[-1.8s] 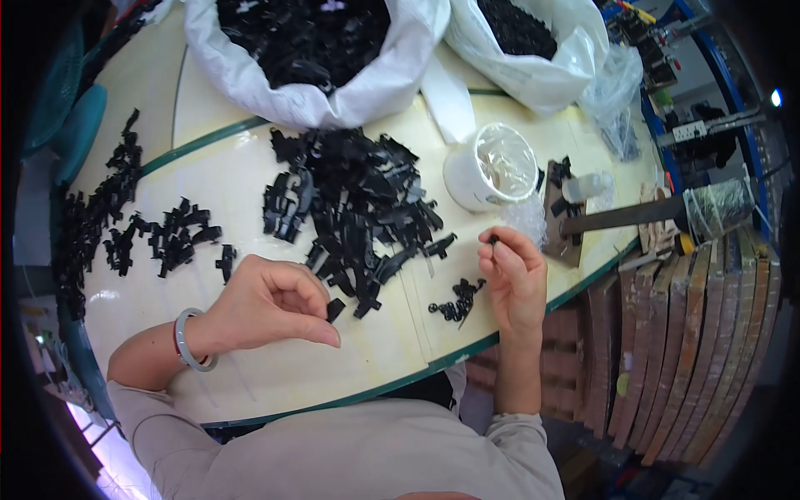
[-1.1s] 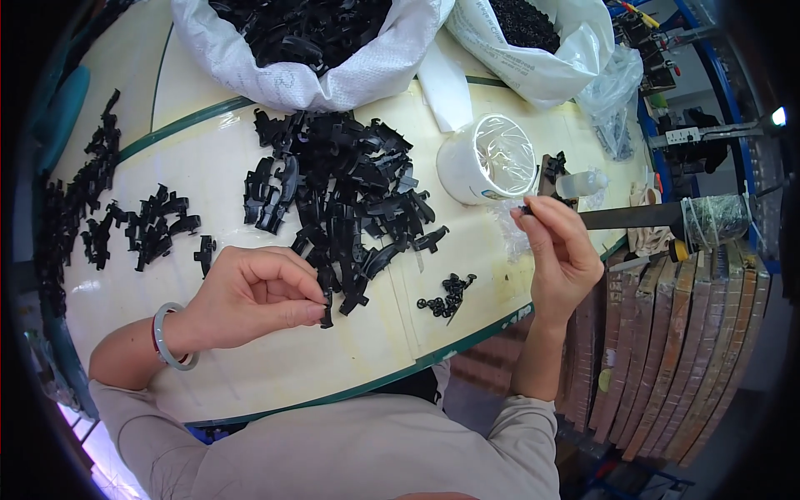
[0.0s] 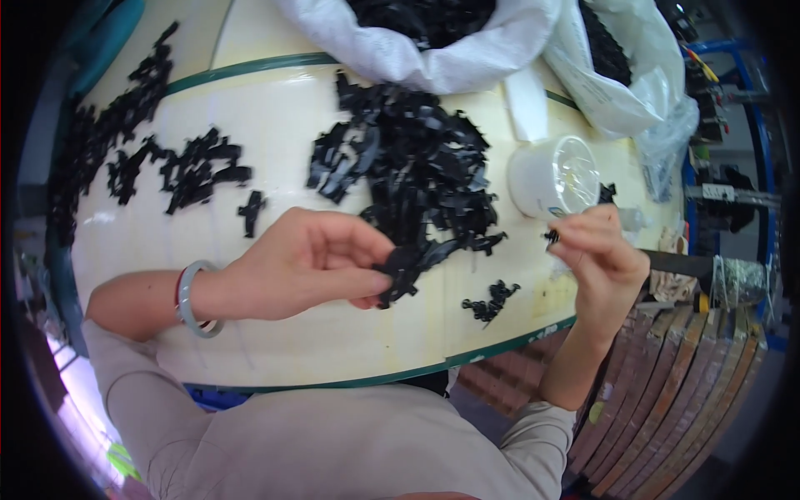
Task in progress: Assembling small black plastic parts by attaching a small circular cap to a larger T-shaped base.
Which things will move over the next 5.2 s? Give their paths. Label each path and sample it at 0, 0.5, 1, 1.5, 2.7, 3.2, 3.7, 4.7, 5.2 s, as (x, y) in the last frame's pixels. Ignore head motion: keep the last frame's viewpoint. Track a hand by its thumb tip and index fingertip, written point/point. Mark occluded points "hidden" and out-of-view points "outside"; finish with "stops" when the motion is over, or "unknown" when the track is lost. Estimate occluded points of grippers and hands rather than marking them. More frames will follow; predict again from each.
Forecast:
black T-shaped plastic base: (395, 275) (399, 271) (398, 279) (299, 239) (232, 189) stops
small black round cap: (551, 236) (419, 254) hidden hidden hidden hidden hidden hidden hidden
black T-shaped plastic base: hidden hidden hidden (350, 227) (367, 244) (349, 252) (333, 264) (381, 272) (378, 277)
small black round cap: hidden hidden hidden hidden (551, 263) (582, 190) (584, 200) (399, 259) hidden
left hand: (377, 285)/(392, 265) (385, 263)/(399, 257) (384, 275)/(393, 267) (285, 245)/(293, 233) (335, 258)/(343, 242) (334, 258)/(348, 232) (330, 277)/(347, 232) (369, 273)/(389, 258) (371, 275)/(383, 266)
right hand: (545, 252)/(558, 232) (421, 274)/(430, 256) (417, 275)/(425, 259) (518, 289)/(528, 267) (548, 272)/(556, 253) (590, 202)/(596, 188) (583, 213)/(590, 199) (405, 273)/(411, 256) (403, 274)/(402, 261)

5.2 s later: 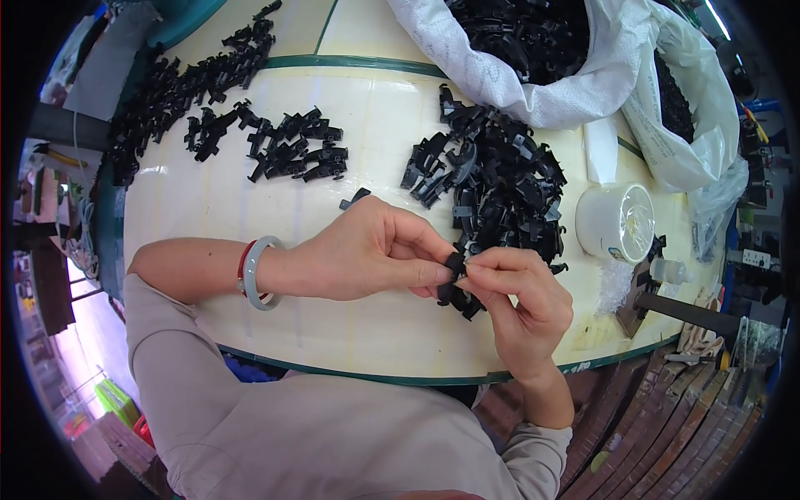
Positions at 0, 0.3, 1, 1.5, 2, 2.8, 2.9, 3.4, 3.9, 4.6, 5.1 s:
black T-shaped plastic base: (450, 278) (422, 262) (331, 198) hidden hidden (325, 184) stops
black T-shaped plastic base: (421, 162) (421, 162) (421, 162) (421, 146) (409, 167) (457, 268) (445, 259) (450, 279) (477, 284) (465, 288) (466, 286)
small black round cap: hidden hidden (580, 295) (579, 296) (588, 308) (601, 307) (614, 289) (633, 220) (563, 273) (548, 259) (546, 262)
left hand: (443, 274)/(454, 269) (412, 265)/(426, 252) (338, 215)/(343, 195) (402, 166)/(404, 137) (389, 161)/(405, 143) (447, 277)/(482, 242) (432, 266)/(465, 230) (435, 281)/(450, 264) (464, 280)/(478, 269) (457, 284)/(468, 280) (457, 284)/(466, 282)
right hand: (472, 279)/(477, 266) (507, 285)/(536, 253) (584, 300)/(584, 294) (586, 306)/(586, 288) (595, 316)/(595, 295) (598, 315)/(607, 302) (611, 297)/(623, 287) (638, 231)/(643, 224) (556, 286)/(572, 271) (558, 262)/(552, 251) (557, 268)/(559, 257)

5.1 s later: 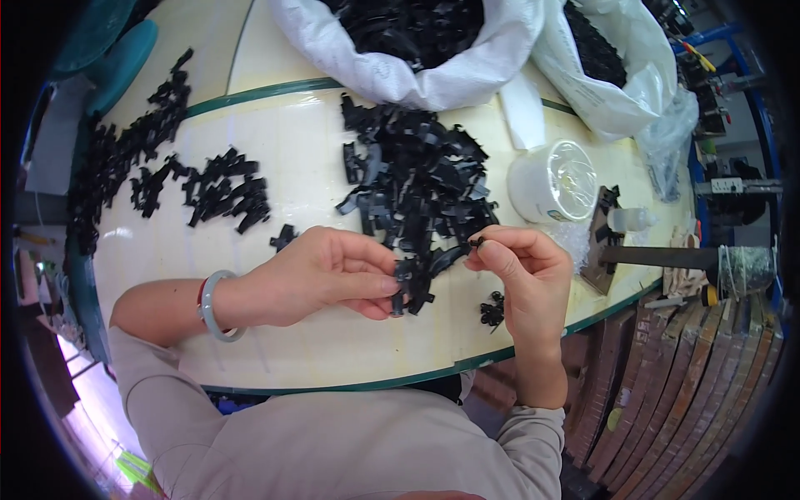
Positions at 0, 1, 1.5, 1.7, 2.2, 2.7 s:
black T-shaped plastic base: (400, 286) (395, 288) (404, 281) (405, 279) (407, 282) (365, 285)
small black round cap: (476, 244) (558, 213) (424, 261) (423, 263) (415, 264) hidden
left hand: (390, 286)/(402, 282) (381, 285)/(393, 277) (392, 278)/(407, 270) (392, 272)/(409, 267) (392, 282)/(407, 270) (354, 290)/(366, 276)
right hand: (489, 247)/(490, 235) (555, 226)/(565, 209) (426, 275)/(434, 258) (425, 276)/(432, 259) (421, 275)/(426, 265) (524, 258)/(561, 214)

